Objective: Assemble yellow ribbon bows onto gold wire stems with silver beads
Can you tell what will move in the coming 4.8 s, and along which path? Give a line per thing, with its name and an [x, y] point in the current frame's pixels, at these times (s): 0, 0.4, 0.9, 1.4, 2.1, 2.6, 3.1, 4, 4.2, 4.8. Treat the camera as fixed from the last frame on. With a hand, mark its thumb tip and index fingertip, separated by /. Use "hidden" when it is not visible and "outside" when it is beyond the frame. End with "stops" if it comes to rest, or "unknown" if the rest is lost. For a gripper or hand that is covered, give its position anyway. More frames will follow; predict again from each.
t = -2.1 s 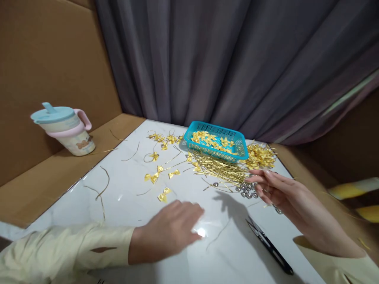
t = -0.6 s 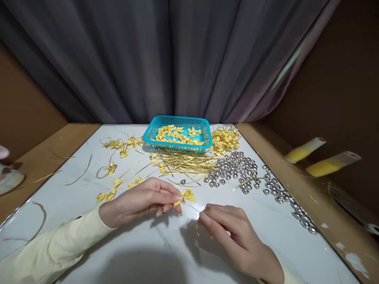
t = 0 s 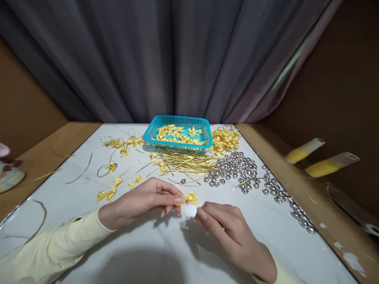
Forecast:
yellow ribbon bow: [187, 200] [187, 199] [189, 200] [190, 200] [190, 197] [190, 197] [191, 200] [197, 197] [196, 190] [191, 198]
left hand: [186, 200]/[186, 206] [186, 200]/[186, 204] [186, 200]/[185, 206] [187, 203]/[188, 208] [189, 200]/[190, 211] [190, 201]/[189, 207] [192, 204]/[190, 217] [189, 198]/[194, 187] [192, 197]/[192, 185] [193, 205]/[198, 200]
right hand: [203, 211]/[206, 233] [203, 215]/[205, 235] [205, 217]/[205, 238] [205, 217]/[205, 237] [203, 216]/[197, 233] [200, 210]/[202, 232] [197, 212]/[195, 231] [202, 208]/[197, 219] [203, 203]/[197, 200] [197, 210]/[192, 216]

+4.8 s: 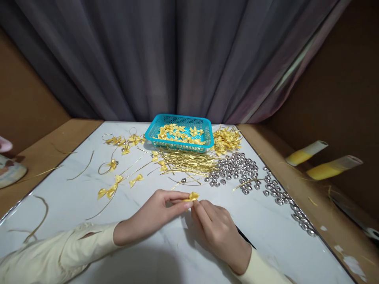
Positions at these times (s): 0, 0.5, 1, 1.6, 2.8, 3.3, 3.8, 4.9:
yellow ribbon bow: [191, 197] [192, 200] [194, 227] [192, 230] [194, 243] [192, 239] [194, 233] [194, 236]
sewing needle with thread: hidden hidden hidden hidden [246, 159] [238, 168] [231, 175] [226, 181]
left hand: [194, 204]/[199, 199] [189, 205]/[196, 209] [192, 226]/[192, 237] [195, 229]/[193, 232] [196, 244]/[194, 242] [194, 234]/[190, 235] [196, 232]/[194, 233] [196, 234]/[195, 235]
right hand: [197, 210]/[192, 216] [194, 211]/[190, 217] [184, 210]/[204, 225] [185, 212]/[209, 226] [245, 160]/[254, 182] [270, 154]/[260, 162] [231, 179]/[228, 175] [236, 190]/[225, 182]

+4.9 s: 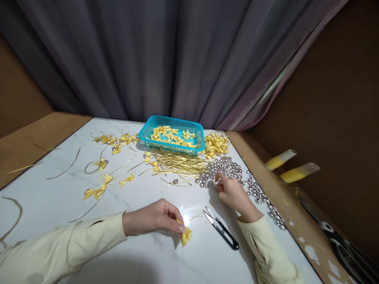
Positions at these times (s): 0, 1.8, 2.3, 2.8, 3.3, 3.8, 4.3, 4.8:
yellow ribbon bow: [185, 233] [185, 219] [186, 214] [184, 206] [175, 197] [183, 207] stops
sewing needle with thread: [214, 182] hidden hidden hidden [170, 180] [175, 175] [234, 140] [307, 142]
silver bead: [211, 183] hidden hidden hidden [162, 228] [150, 245] hidden hidden
left hand: [186, 231]/[185, 233] [186, 219]/[189, 222] [186, 215]/[189, 216] [184, 208]/[188, 210] [177, 195]/[184, 197] [181, 206]/[182, 208] [182, 208]/[184, 212] [181, 205]/[181, 208]

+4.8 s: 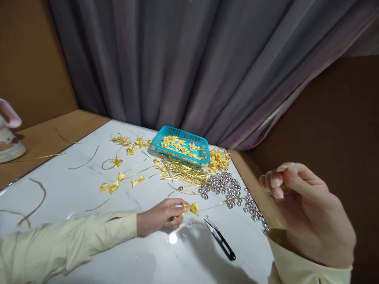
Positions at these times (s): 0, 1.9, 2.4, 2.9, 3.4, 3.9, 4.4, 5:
yellow ribbon bow: [191, 208] [184, 198] [185, 202] [186, 204] [186, 210] [185, 211] [185, 206] [185, 204]
sewing needle with thread: [293, 165] hidden [320, 156] [341, 151] [284, 134] [293, 140] [194, 205] [190, 207]
silver bead: hidden [180, 200] [180, 204] [181, 208] [181, 212] [180, 214] [175, 216] [179, 217]
left hand: [190, 207]/[188, 211] [182, 191]/[182, 197] [184, 196]/[186, 203] [186, 198]/[188, 207] [187, 201]/[187, 213] [186, 202]/[184, 213] [183, 197]/[182, 209] [184, 197]/[182, 209]

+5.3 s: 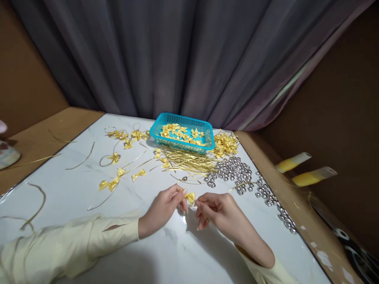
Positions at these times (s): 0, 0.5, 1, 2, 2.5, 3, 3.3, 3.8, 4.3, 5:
yellow ribbon bow: [189, 197] [188, 197] [187, 194] [187, 193] [188, 191] [186, 190] [186, 190] [188, 192] [189, 193] [194, 208]
sewing needle with thread: [194, 200] [191, 201] [188, 199] [187, 200] [188, 198] [189, 201] [188, 199] [187, 196] [186, 197] [217, 173]
silver bead: [182, 211] [182, 211] [185, 211] [186, 210] [185, 211] [185, 210] [185, 210] [185, 211] [184, 212] [187, 226]
left hand: [186, 189]/[185, 203] [186, 191]/[185, 198] [185, 192]/[183, 196] [185, 194]/[184, 197] [185, 192]/[186, 193] [184, 192]/[185, 195] [183, 191]/[185, 196] [181, 194]/[185, 194] [181, 194]/[186, 194] [186, 205]/[192, 214]
right hand: [195, 202]/[197, 217] [193, 203]/[195, 217] [189, 201]/[188, 218] [188, 202]/[187, 218] [191, 201]/[189, 216] [190, 200]/[187, 214] [191, 200]/[186, 212] [190, 198]/[184, 203] [190, 195]/[190, 205] [188, 190]/[194, 210]

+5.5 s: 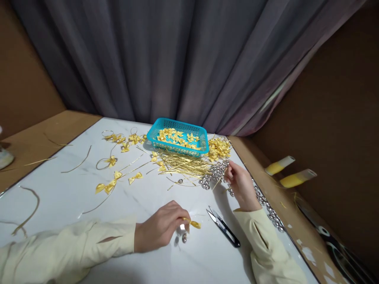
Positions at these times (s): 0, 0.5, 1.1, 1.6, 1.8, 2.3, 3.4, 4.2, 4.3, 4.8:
yellow ribbon bow: [191, 222] [191, 219] [188, 202] [186, 200] [187, 199] [184, 196] [177, 175] [184, 180] [187, 184] [188, 187]
sewing needle with thread: [228, 162] [252, 162] [231, 170] [185, 206] [185, 205] [188, 206] [229, 171] [186, 191] [185, 192] [184, 193]
silver bead: [184, 238] [189, 225] [187, 208] [185, 203] [185, 203] [182, 203] [175, 180] [183, 186] [184, 189] hidden
left hand: [184, 217]/[190, 229] [185, 214]/[189, 222] [188, 201]/[188, 206] [184, 198]/[183, 205] [185, 198]/[183, 204] [184, 196]/[183, 200] [178, 173]/[177, 173] [183, 180]/[186, 185] [185, 182]/[188, 191] [186, 183]/[186, 198]
right hand: [229, 160]/[232, 174] [253, 160]/[254, 170] [232, 169]/[226, 182] [186, 206]/[194, 220] [187, 206]/[195, 218] [188, 205]/[195, 216] [231, 169]/[233, 184] [188, 191]/[183, 192] [184, 191]/[179, 193] [184, 193]/[184, 196]

